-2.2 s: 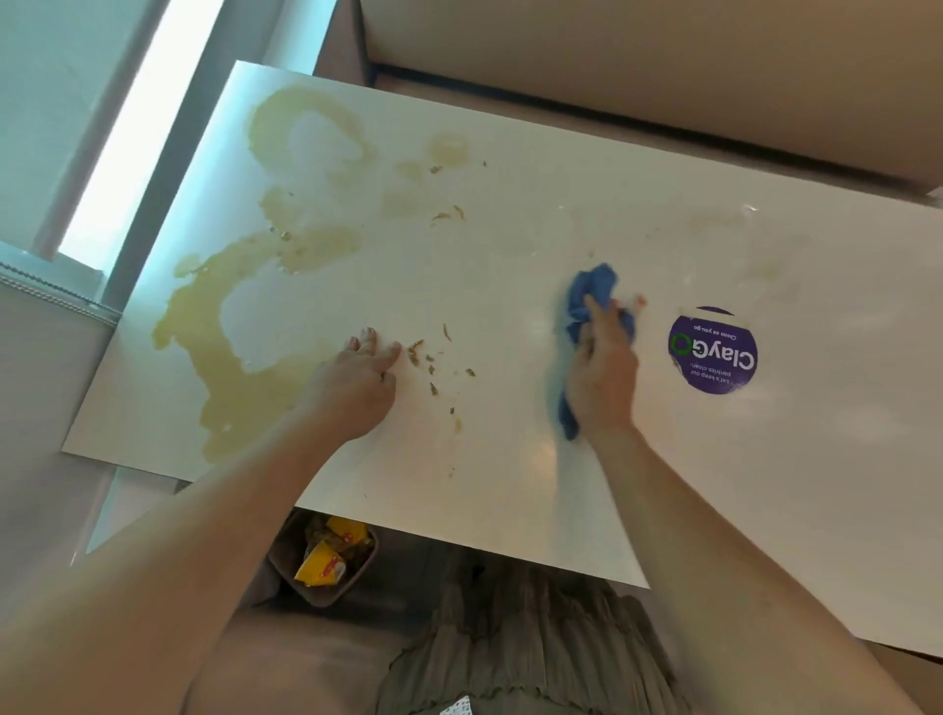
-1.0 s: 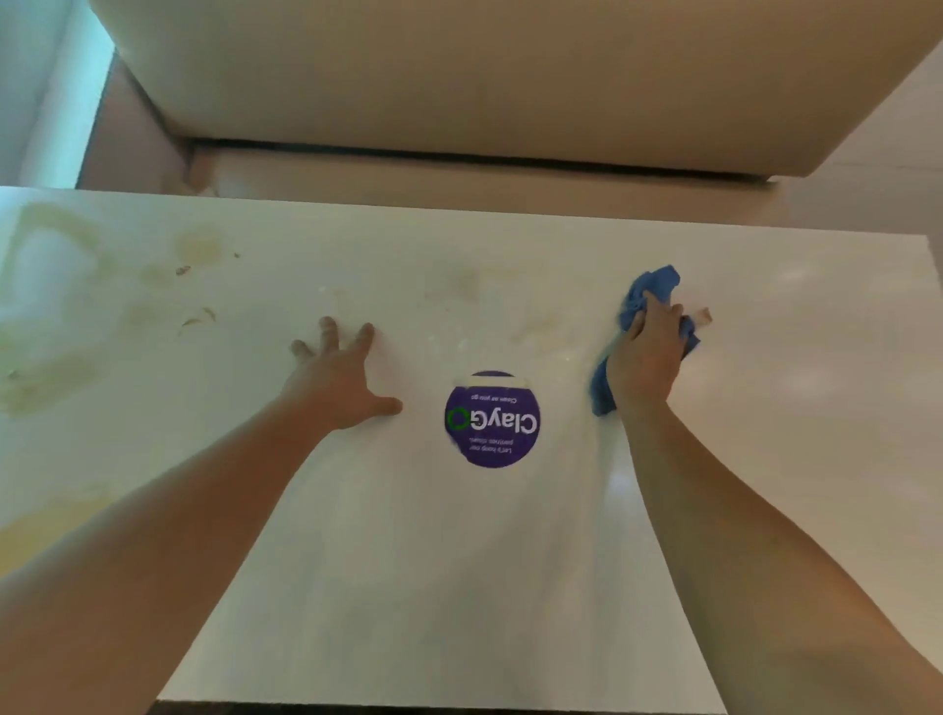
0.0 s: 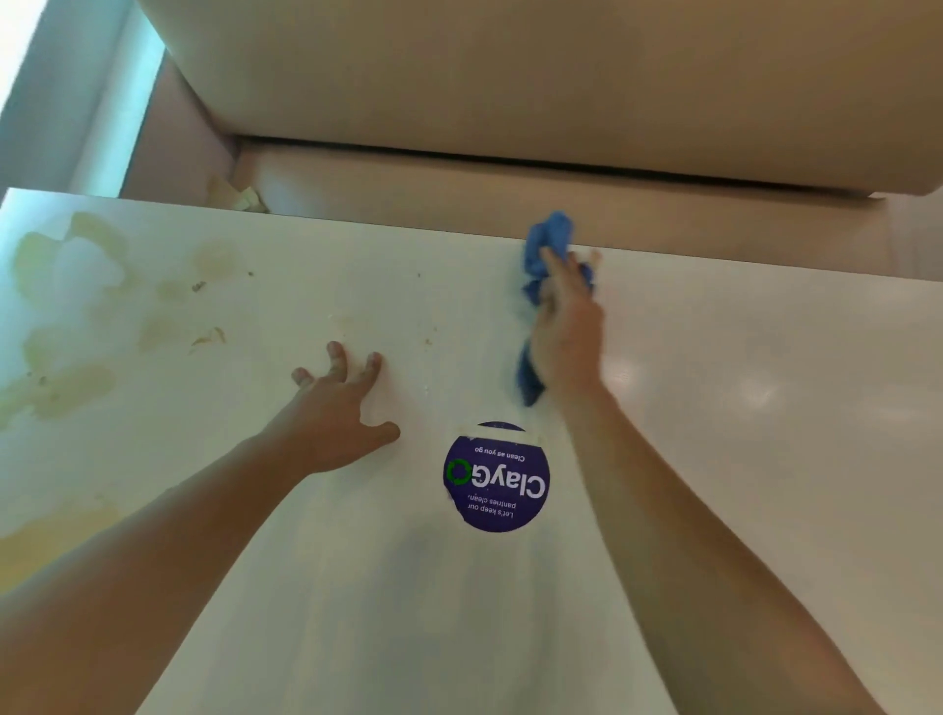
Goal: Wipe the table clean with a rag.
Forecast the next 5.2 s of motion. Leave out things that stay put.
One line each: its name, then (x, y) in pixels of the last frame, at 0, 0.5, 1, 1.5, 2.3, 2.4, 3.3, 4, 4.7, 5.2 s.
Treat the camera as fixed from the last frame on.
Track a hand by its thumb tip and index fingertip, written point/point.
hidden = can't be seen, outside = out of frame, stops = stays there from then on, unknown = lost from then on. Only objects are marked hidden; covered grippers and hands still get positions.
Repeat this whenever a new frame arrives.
blue rag: (550, 265) (464, 262) (341, 309) (228, 376) (189, 391) (213, 365) (140, 310) (107, 468) (173, 536) (54, 512)
left hand: (398, 428)/(375, 352) (396, 426)/(371, 353) (191, 411)/(189, 378) (164, 436)/(118, 372) (170, 435)/(121, 371) (170, 434)/(122, 371) (163, 435)/(119, 371) outside outside outside
right hand: (556, 295)/(551, 260) (454, 298)/(458, 250) (341, 341)/(336, 305) (253, 408)/(216, 369) (207, 420)/(188, 390) (227, 395)/(212, 364) (158, 336)/(137, 316) (119, 490)/(100, 470) (170, 580)/(172, 537) (63, 552)/(62, 513)

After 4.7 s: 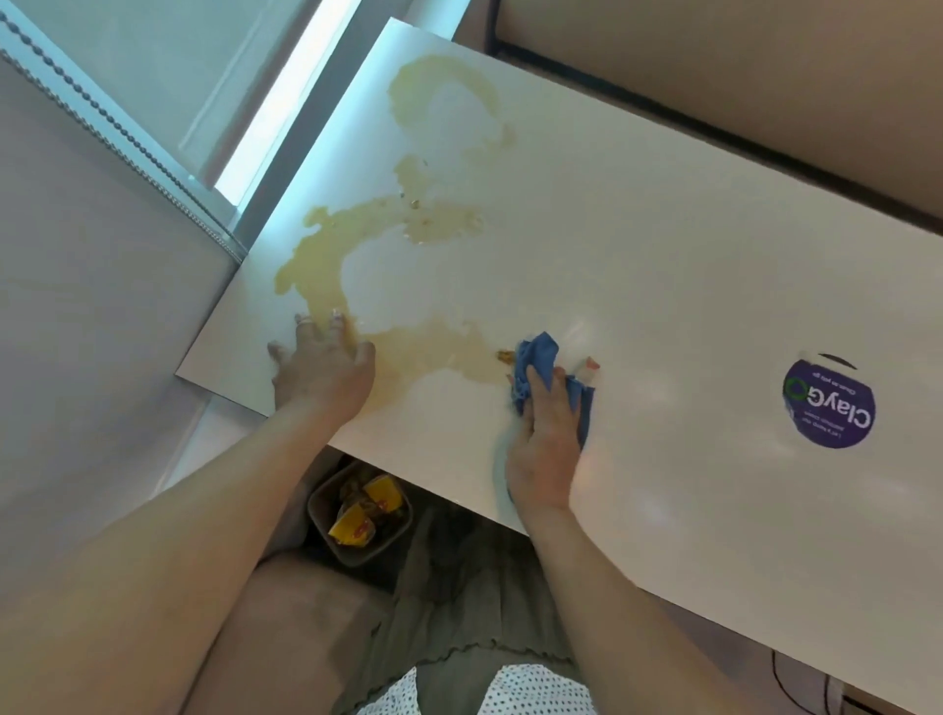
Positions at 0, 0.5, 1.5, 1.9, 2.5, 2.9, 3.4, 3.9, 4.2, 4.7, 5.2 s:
blue rag: (542, 372) (508, 311) (404, 293) (387, 315) (397, 314) (387, 305) (387, 305) (381, 305) (313, 366) (267, 413) (239, 448)
left hand: (359, 340)/(331, 313) (333, 332)/(334, 311) (243, 385)/(258, 335) (249, 381)/(259, 339) (251, 370)/(254, 338) (252, 349)/(257, 331) (255, 352)/(263, 331) (253, 352)/(263, 332) (245, 351)/(259, 331) (221, 363)/(239, 335) (205, 369)/(224, 344)
right hand: (532, 408)/(536, 373) (508, 348)/(508, 316) (420, 315)/(405, 295) (401, 346)/(384, 323) (415, 336)/(399, 320) (408, 329)/(389, 316) (405, 326)/(388, 318) (402, 326)/(384, 316) (340, 383)/(319, 373) (303, 420)/(273, 411) (268, 456)/(243, 448)

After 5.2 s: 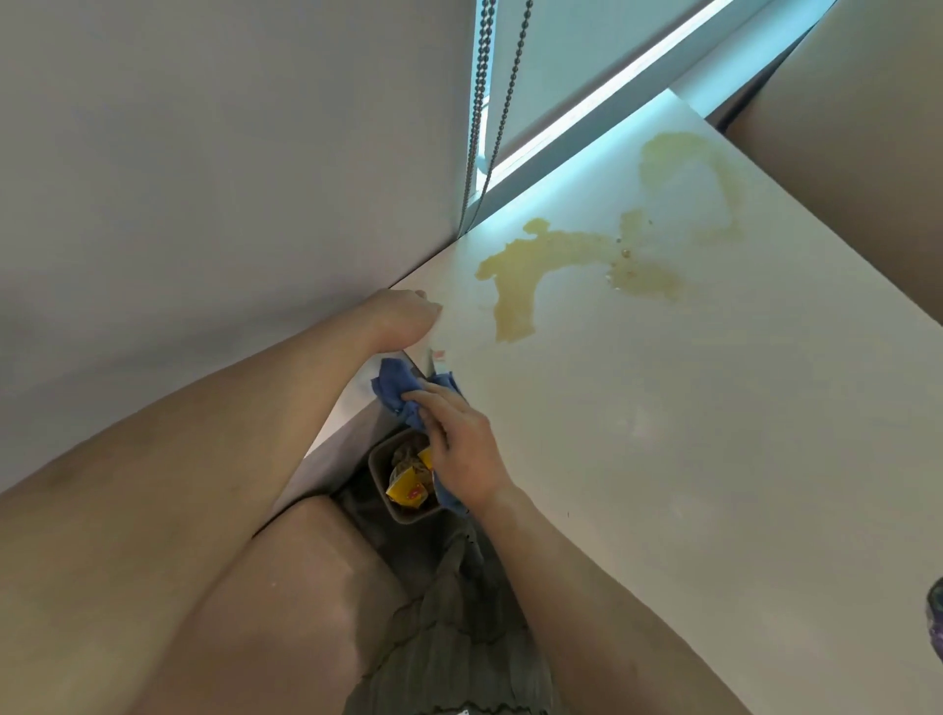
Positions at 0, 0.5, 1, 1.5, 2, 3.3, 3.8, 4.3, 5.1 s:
blue rag: (407, 391) (632, 283) (768, 297) (765, 184) (684, 119) (413, 363) (582, 283) (753, 272) (522, 275)
left hand: (404, 309)/(419, 294) (434, 321)/(423, 320) (488, 275)/(464, 277) (481, 289)/(472, 291) (493, 259)/(453, 264) (371, 332)/(384, 324) (425, 317)/(433, 289) (465, 318)/(462, 292) (472, 296)/(452, 290)
right hand: (427, 410)/(409, 392) (648, 302)/(634, 286) (740, 297)/(783, 294) (738, 190)/(776, 181) (673, 140)/(679, 116) (426, 399)/(394, 364) (580, 306)/(578, 287) (730, 285)/(743, 266) (530, 321)/(515, 283)

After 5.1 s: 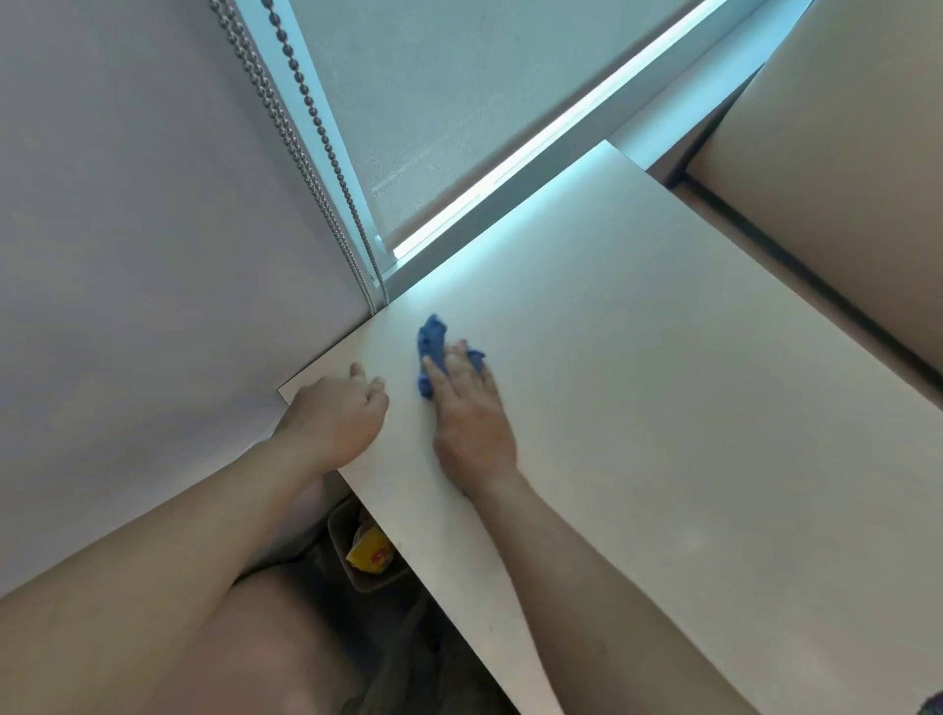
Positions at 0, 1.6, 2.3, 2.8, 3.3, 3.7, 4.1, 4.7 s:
blue rag: (439, 354) (547, 370) (536, 354) (362, 439) (623, 380) (384, 429) (419, 453) (771, 550)
left hand: (377, 383)/(366, 371) (364, 383)/(361, 386) (379, 394)/(368, 369) (348, 375)/(358, 380) (372, 371)/(362, 400) (361, 371)/(364, 393) (377, 388)/(380, 373) (459, 460)/(465, 415)
right hand: (448, 404)/(433, 361) (551, 394)/(560, 354) (520, 390)/(536, 346) (365, 481)/(360, 427) (639, 398)/(663, 363) (380, 464)/(389, 413) (404, 488)/(422, 434) (737, 553)/(779, 556)

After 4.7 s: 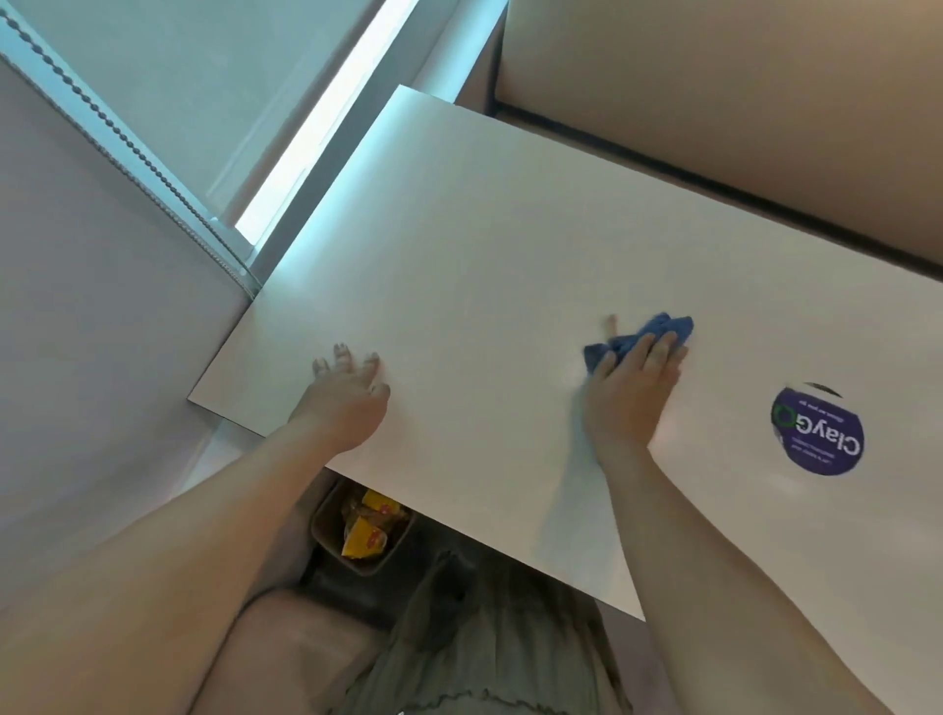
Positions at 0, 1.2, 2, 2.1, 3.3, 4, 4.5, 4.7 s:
blue rag: (637, 343) (339, 409) outside outside outside outside (789, 492) (656, 425)
left hand: (374, 379)/(369, 346) (303, 349)/(309, 325) (790, 469)/(749, 380) (814, 465)/(747, 386) (873, 453)/(778, 362) (869, 459)/(778, 377) (655, 440)/(629, 406) (513, 419)/(497, 383)
right hand: (613, 356)/(646, 348) (358, 450)/(340, 404) outside outside outside outside (748, 539)/(788, 493) (630, 477)/(654, 424)

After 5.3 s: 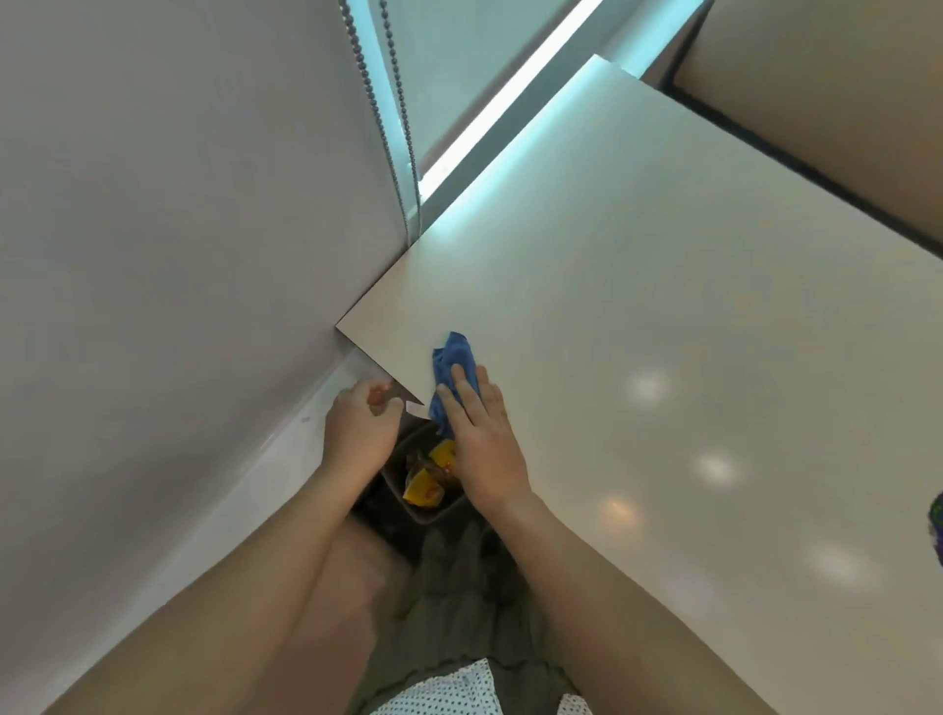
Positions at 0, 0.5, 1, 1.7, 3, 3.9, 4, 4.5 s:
blue rag: (452, 372) (418, 383) (423, 388) (542, 313) outside outside outside outside
left hand: (396, 396)/(392, 381) (395, 408)/(401, 403) (402, 368)/(413, 365) (572, 316)/(543, 288) outside outside outside outside
right hand: (460, 433)/(446, 381) (423, 433)/(417, 395) (442, 380)/(449, 343) (561, 303)/(568, 277) outside outside outside outside

